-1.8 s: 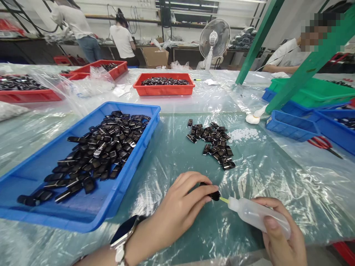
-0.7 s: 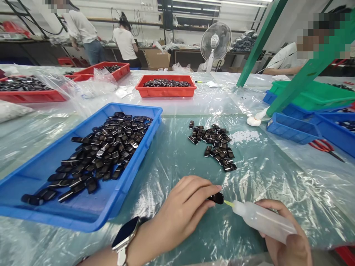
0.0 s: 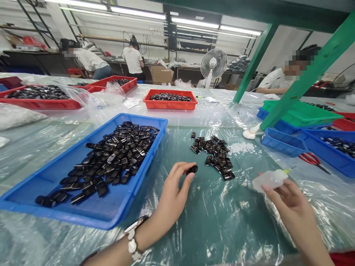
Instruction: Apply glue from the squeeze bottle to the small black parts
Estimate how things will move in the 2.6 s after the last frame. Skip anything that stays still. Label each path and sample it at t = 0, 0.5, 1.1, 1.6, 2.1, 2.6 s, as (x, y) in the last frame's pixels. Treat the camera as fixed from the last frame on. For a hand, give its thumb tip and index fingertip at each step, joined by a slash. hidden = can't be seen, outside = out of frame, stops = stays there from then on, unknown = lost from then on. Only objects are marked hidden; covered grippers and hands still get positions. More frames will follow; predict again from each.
translucent glue squeeze bottle: (270, 180) (255, 175) (255, 175) (255, 175) (255, 175) (258, 180)
small black plastic part: (192, 169) (194, 172) (200, 180) (207, 188) hidden hidden
left hand: (192, 171)/(197, 165) (194, 175)/(200, 171) (198, 183)/(206, 176) (199, 191)/(211, 183) (143, 150)/(143, 123) (201, 169)/(209, 162)
right hand: (263, 185)/(268, 179) (220, 198)/(209, 190) (213, 177)/(209, 183) (217, 185)/(211, 181) unknown

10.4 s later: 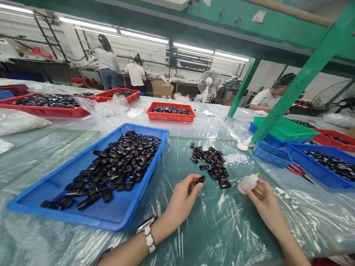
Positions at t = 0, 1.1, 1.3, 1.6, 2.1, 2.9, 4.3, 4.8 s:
translucent glue squeeze bottle: (248, 184) (247, 182) (247, 182) (247, 182) (247, 182) (247, 182) (250, 211) (249, 214)
small black plastic part: (200, 180) (207, 188) (206, 187) (209, 189) (213, 193) (158, 139) hidden hidden
left hand: (201, 182)/(203, 179) (206, 192)/(211, 186) (205, 191)/(210, 186) (205, 192)/(212, 188) (210, 194)/(217, 191) (157, 156)/(157, 132) (204, 191)/(202, 202) (207, 194)/(214, 189)
right hand: (244, 186)/(252, 180) (212, 191)/(213, 195) (216, 188)/(216, 192) (219, 190)/(217, 197) (220, 193)/(220, 201) (279, 187)/(281, 182) (253, 207)/(242, 205) unknown

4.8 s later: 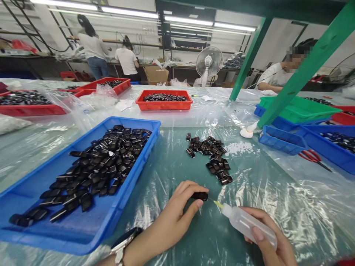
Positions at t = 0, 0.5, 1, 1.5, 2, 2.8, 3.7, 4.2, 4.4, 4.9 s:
translucent glue squeeze bottle: (252, 221) (250, 226) (254, 229) (255, 228) (255, 228) (252, 227) (254, 229) (254, 229) (255, 228) (263, 175)
small black plastic part: (200, 196) (206, 204) (209, 210) (209, 210) (209, 212) (205, 205) (208, 209) (208, 209) (208, 209) (186, 180)
left hand: (201, 198)/(210, 189) (206, 209)/(216, 201) (209, 215)/(219, 205) (208, 215)/(220, 206) (208, 216)/(220, 206) (207, 209)/(213, 201) (206, 215)/(218, 206) (206, 214)/(217, 204) (205, 214)/(216, 201) (187, 183)/(193, 174)

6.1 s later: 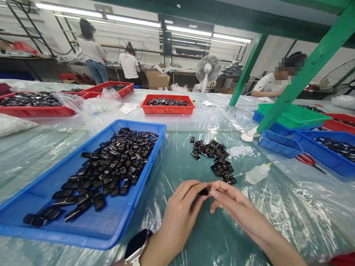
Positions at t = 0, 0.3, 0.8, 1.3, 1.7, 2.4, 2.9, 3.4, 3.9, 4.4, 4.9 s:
translucent glue squeeze bottle: (257, 174) (257, 174) (257, 174) (257, 174) (255, 174) (268, 179) (255, 224) (257, 229) (266, 232) stops
small black plastic part: hidden hidden hidden hidden hidden (191, 190) (208, 195) (216, 203) (223, 213) stops
left hand: (203, 194)/(209, 187) (203, 196)/(212, 188) (201, 200)/(215, 190) (202, 228)/(220, 202) (170, 163)/(174, 152) (195, 184)/(193, 192) (211, 199)/(215, 193) (220, 210)/(225, 199) (228, 221)/(236, 207) stops
right hand: (213, 185)/(212, 197) (212, 188)/(210, 196) (213, 190)/(212, 196) (234, 202)/(232, 185) (255, 177)/(257, 166) (267, 178)/(259, 170) (264, 218)/(246, 209) (265, 218)/(245, 216) (267, 223)/(257, 221) (269, 222)/(258, 222) (267, 220)/(256, 222)

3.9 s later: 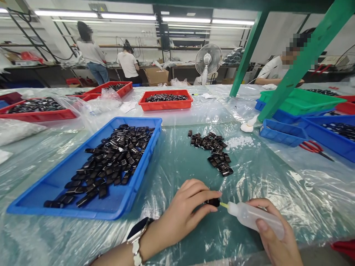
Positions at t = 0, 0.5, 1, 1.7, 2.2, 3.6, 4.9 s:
translucent glue squeeze bottle: (256, 219) (257, 218) (257, 218) (252, 194) (248, 194) (253, 198) (254, 205)
left hand: (217, 208)/(225, 196) (217, 209)/(226, 197) (219, 210)/(226, 197) (219, 213)/(219, 199) (219, 215)/(219, 201) (210, 202)/(219, 195) (212, 207)/(215, 201)
right hand: (256, 210)/(249, 209) (257, 209)/(250, 209) (255, 207)/(248, 210) (255, 183)/(245, 187) (248, 178)/(243, 186) (255, 187)/(248, 189) (259, 195)/(250, 196)

